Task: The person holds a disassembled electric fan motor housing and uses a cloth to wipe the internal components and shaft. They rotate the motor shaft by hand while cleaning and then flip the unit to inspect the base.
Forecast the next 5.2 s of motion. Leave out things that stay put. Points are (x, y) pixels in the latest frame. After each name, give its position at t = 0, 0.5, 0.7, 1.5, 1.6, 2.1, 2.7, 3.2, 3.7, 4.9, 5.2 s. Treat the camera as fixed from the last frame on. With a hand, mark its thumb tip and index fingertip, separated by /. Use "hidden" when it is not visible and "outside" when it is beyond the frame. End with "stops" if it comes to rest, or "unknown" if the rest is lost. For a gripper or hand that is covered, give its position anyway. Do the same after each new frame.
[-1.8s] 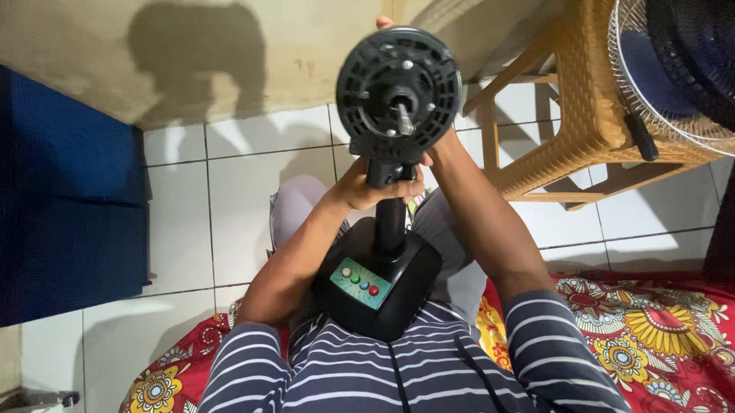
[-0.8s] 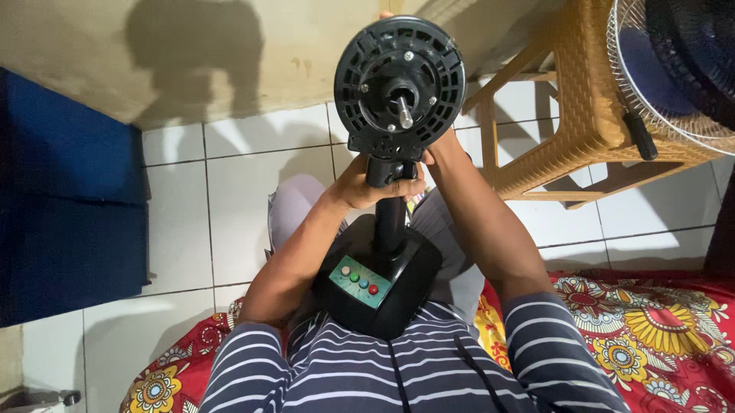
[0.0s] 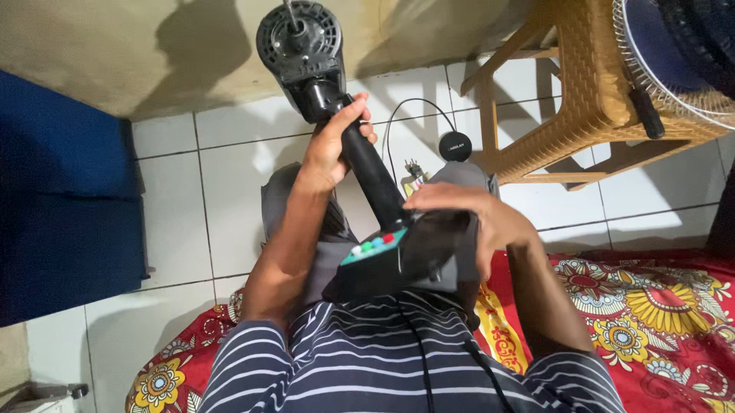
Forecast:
black electric fan body with base: (370, 178) (373, 176) (385, 155) (388, 158) (388, 158) (397, 167) (395, 170) (388, 164) (386, 155) stops
black-handled screwdriver: (644, 111) (644, 111) (644, 111) (644, 111) (644, 111) (644, 111) (627, 103) (561, 161) (405, 222) (369, 215) (368, 212)
small black rubber foot with screw: hidden (359, 254) (355, 237) (356, 227) (357, 227) (359, 234) (359, 236) (359, 229) (374, 224) stops
left hand: (357, 103)/(363, 100) (367, 119)/(391, 129) (349, 149)/(370, 145) (319, 138)/(352, 122) (322, 136)/(358, 121) (329, 138)/(368, 121) (328, 144)/(364, 124) (320, 144)/(357, 125) (324, 150)/(358, 134) stops
right hand: (484, 281)/(412, 204) (428, 179)/(425, 155) (439, 151)/(430, 149) (445, 145)/(425, 142) (449, 153)/(433, 148) (636, 131)/(684, 125) (647, 119)/(649, 117) (596, 169)/(597, 161) (438, 235)/(444, 219) (391, 234)/(395, 215) (377, 224)/(387, 211)

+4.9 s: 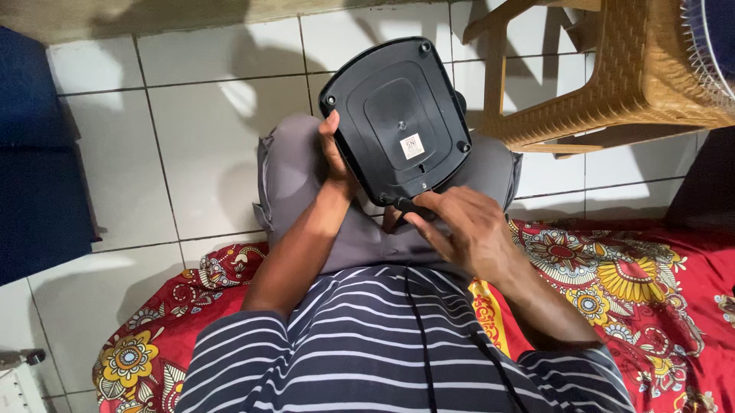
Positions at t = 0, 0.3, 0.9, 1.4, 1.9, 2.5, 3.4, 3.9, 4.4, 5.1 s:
black-handled screwdriver: (411, 206) (406, 201) (403, 196) (402, 193) hidden hidden (407, 188) (408, 189) (407, 187) (417, 191)
right hand: (410, 218)/(419, 198) (394, 204)/(408, 192) (401, 214)/(410, 180) (420, 216)/(395, 188) (428, 210)/(400, 182) (414, 216)/(391, 182) (419, 197)/(402, 162) (408, 199)/(403, 168) (409, 199)/(404, 172) (418, 203)/(413, 179)

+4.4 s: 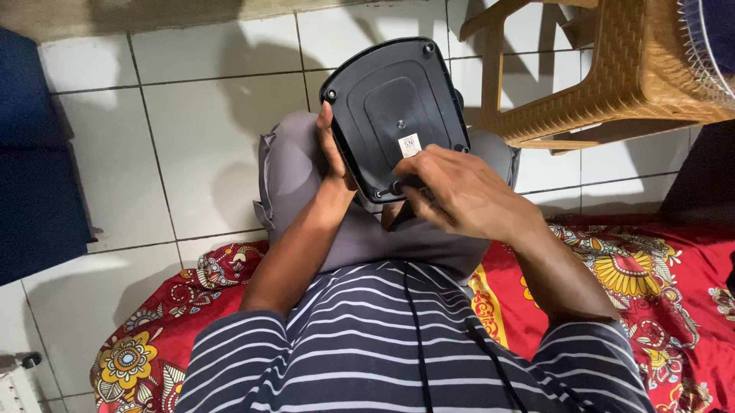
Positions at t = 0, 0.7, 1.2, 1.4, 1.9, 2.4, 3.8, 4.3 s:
black electric fan body with base: (396, 119) (396, 118) (396, 118) (399, 117) (394, 116) (402, 109) (426, 118) (414, 124)
black-handled screwdriver: (408, 184) (417, 189) (430, 180) (387, 187) (391, 195) (438, 182) (634, 139) (639, 164)
small black rubber foot with screw: (378, 194) (379, 193) (376, 192) hidden hidden hidden (625, 105) (668, 94)
left hand: (322, 106)/(367, 90) (322, 104)/(366, 88) (324, 103)/(368, 87) (323, 103)/(364, 87) (318, 104)/(357, 86) (323, 94)/(368, 73) (347, 85)/(398, 61) (331, 89)/(378, 67)
right hand: (409, 197)/(403, 170) (417, 201)/(412, 177) (409, 188)/(415, 173) (388, 204)/(385, 174) (385, 209)/(381, 184) (420, 191)/(422, 170) (613, 110)/(640, 106) (671, 153)/(641, 146)

